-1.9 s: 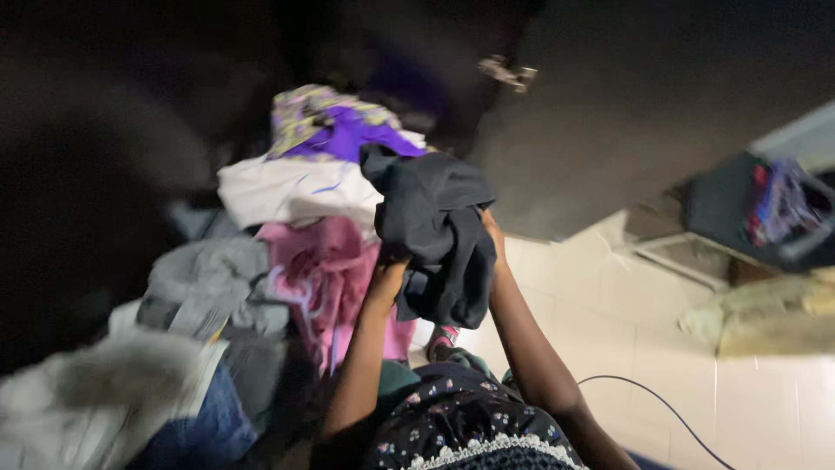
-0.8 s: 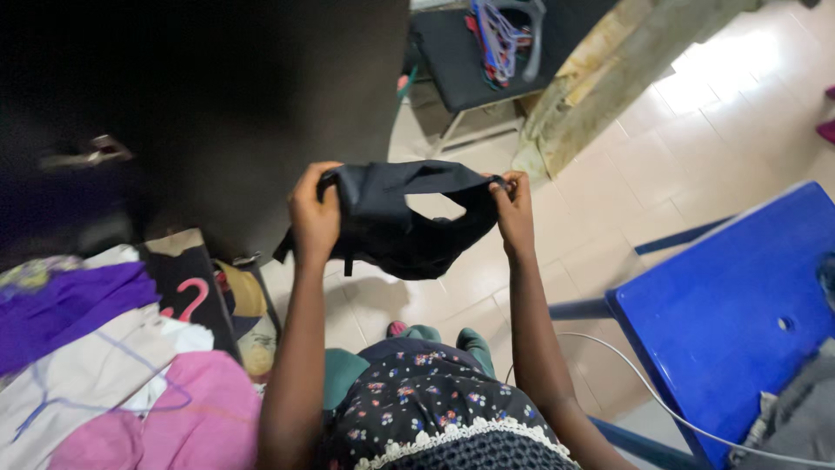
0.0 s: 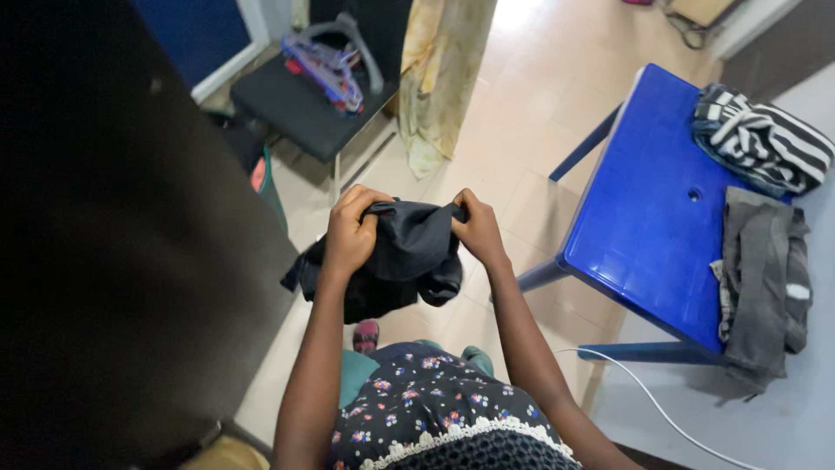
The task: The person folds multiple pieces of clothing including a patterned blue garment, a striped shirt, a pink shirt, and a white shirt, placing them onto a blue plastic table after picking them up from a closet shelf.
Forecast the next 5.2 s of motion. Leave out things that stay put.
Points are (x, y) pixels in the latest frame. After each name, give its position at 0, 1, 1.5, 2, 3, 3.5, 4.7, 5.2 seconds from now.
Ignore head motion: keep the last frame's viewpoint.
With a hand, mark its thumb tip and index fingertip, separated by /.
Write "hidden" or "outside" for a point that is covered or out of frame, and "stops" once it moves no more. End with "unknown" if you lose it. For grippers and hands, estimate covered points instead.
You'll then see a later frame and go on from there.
black garment: (398, 255) (467, 132) (519, 104) (542, 78) (586, 22) (589, 17) (615, 15) (636, 10)
left hand: (370, 215)/(387, 203) (474, 104)/(472, 91) (545, 44)/(535, 42) outside outside outside outside outside
right hand: (447, 214)/(457, 208) (496, 96)/(503, 85) (534, 131)/(539, 128) (566, 133)/(571, 123) (619, 48)/(640, 38) (631, 37)/(651, 9) (660, 30)/(654, 42) (663, 19)/(655, 26)

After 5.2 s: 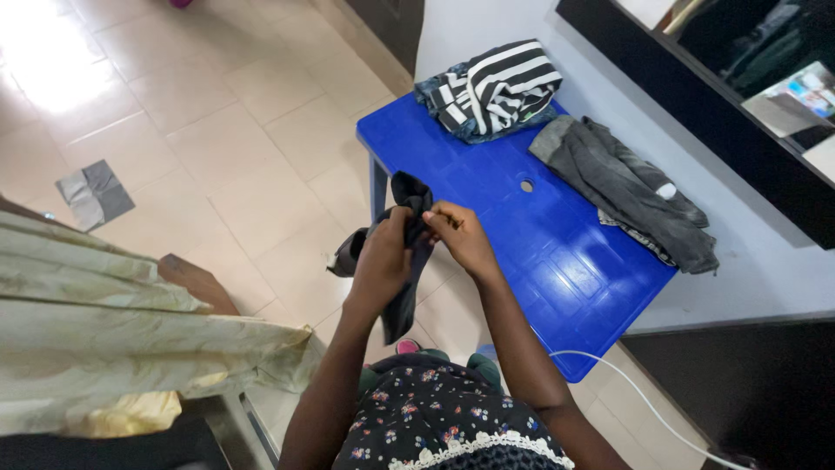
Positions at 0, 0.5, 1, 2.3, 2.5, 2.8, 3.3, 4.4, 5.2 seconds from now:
black garment: (407, 248) (417, 272) (441, 228) (465, 254) (471, 266) (470, 282) (500, 252) (427, 155) (387, 76)
left hand: (414, 243)/(409, 213) (410, 232)/(423, 209) (457, 272)/(435, 222) (453, 254)/(450, 248) (467, 256)/(461, 238) (479, 236)/(475, 223) (506, 209)/(496, 194) (412, 131)/(401, 113) (364, 76)/(365, 63)
right hand: (430, 214)/(429, 223) (428, 243)/(427, 226) (446, 218)/(445, 206) (485, 246)/(510, 208) (515, 252)/(509, 205) (532, 269)/(496, 237) (503, 245)/(517, 221) (439, 173)/(441, 156) (402, 79)/(418, 77)

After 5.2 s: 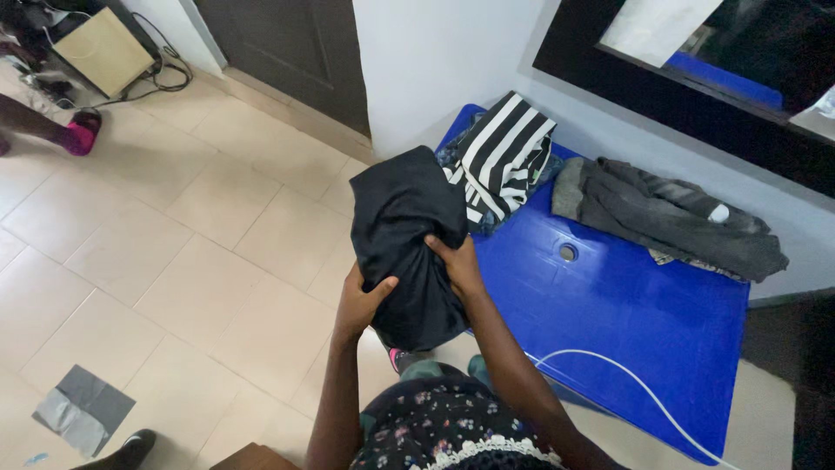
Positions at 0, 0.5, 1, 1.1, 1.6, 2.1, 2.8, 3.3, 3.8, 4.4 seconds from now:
black garment: (408, 245) (387, 175) (414, 158) (413, 152) (439, 150) (483, 163) (476, 180) (485, 183) (491, 185) (481, 188)
left hand: (393, 274)/(381, 246) (364, 175)/(357, 163) (386, 130)/(388, 115) (382, 122)/(387, 107) (408, 92)/(425, 101) (468, 109)/(473, 102) (501, 145)/(515, 148) (506, 145)/(518, 149) (508, 136)/(519, 138) (503, 175)/(517, 181)
right hand: (424, 239)/(433, 218) (410, 183)/(412, 161) (427, 140)/(439, 136) (423, 133)/(446, 129) (454, 118)/(486, 115) (508, 134)/(535, 133) (496, 163)/(514, 178) (447, 146)/(484, 141) (456, 166)/(489, 158) (493, 176)/(506, 195)

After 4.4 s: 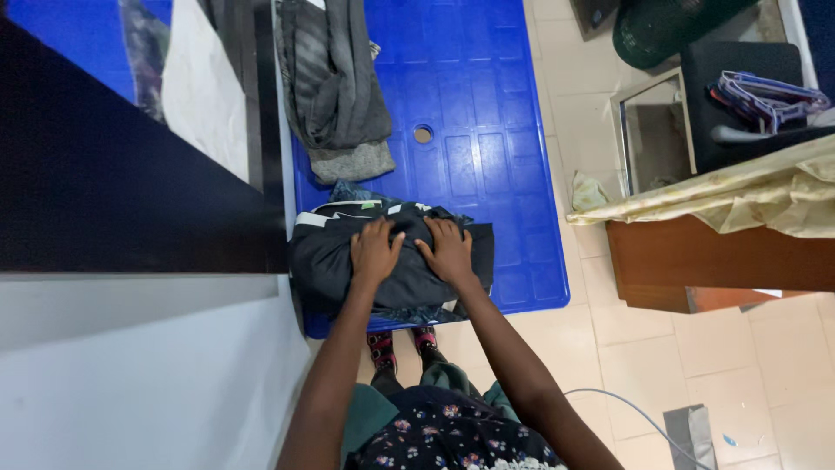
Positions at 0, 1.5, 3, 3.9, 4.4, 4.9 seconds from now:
black garment: (391, 258) (421, 249) stops
left hand: (401, 235)/(389, 220) (414, 288)/(430, 289) (771, 202)/(780, 210) outside outside outside
right hand: (416, 243)/(428, 217) (458, 287)/(451, 271) (817, 233)/(809, 224) outside outside outside

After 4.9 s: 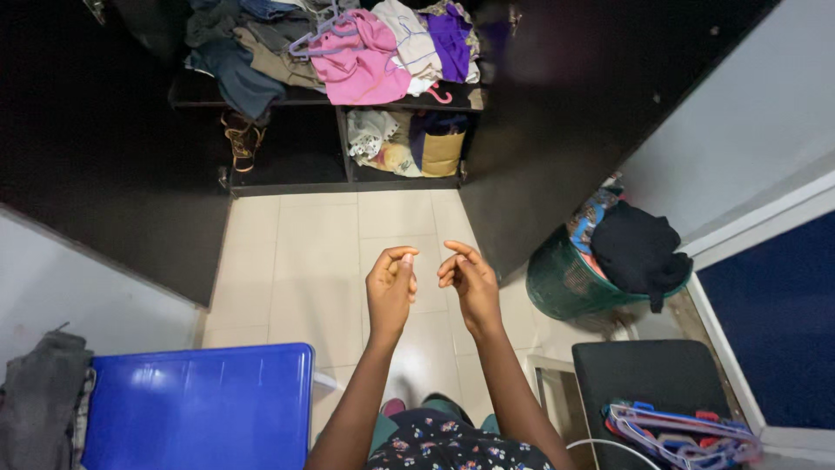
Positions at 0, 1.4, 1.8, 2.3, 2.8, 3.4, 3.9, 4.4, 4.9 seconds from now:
blue wire hanger: (417, 52) (417, 52) (417, 52) (421, 50) (423, 58) (453, 48) (427, 107) (367, 215) (367, 292)
left hand: (411, 256)/(418, 251) (382, 31)/(391, 34) (379, 42)/(371, 36) (387, 58)/(386, 54) (404, 44)/(403, 44) (394, 19)/(397, 24) (408, 53)/(398, 61) (356, 166)/(340, 168) (370, 234)/(354, 232)
right hand: (463, 256)/(448, 245) (398, 49)/(389, 49) (401, 58)/(396, 57) (400, 76)/(394, 76) (404, 44)/(404, 44) (406, 18)/(406, 19) (378, 79)/(380, 77) (313, 186)/(324, 182) (320, 228)/(327, 228)

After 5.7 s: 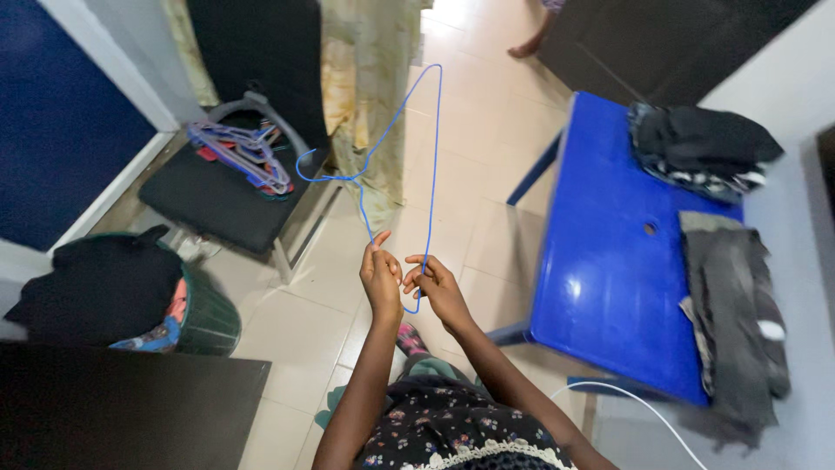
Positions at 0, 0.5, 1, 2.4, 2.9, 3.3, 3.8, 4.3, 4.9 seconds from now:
blue wire hanger: (398, 185) (277, 150) (293, 142) (217, 130) (240, 156) stops
left hand: (377, 246)/(392, 233) (287, 168)/(291, 155) (243, 134)/(245, 134) (242, 108)/(224, 94) (236, 184)/(239, 186) (233, 188)/(238, 189) (235, 161)/(249, 164) (251, 145)/(263, 145) (323, 164)/(336, 165)
right hand: (418, 274)/(409, 261) (321, 203)/(325, 172) (284, 131)/(287, 83) (270, 149)/(264, 146) (258, 165)/(253, 165) (254, 147)/(254, 147) (269, 148)/(261, 147) (291, 121)/(283, 122) (382, 138)/(374, 137)

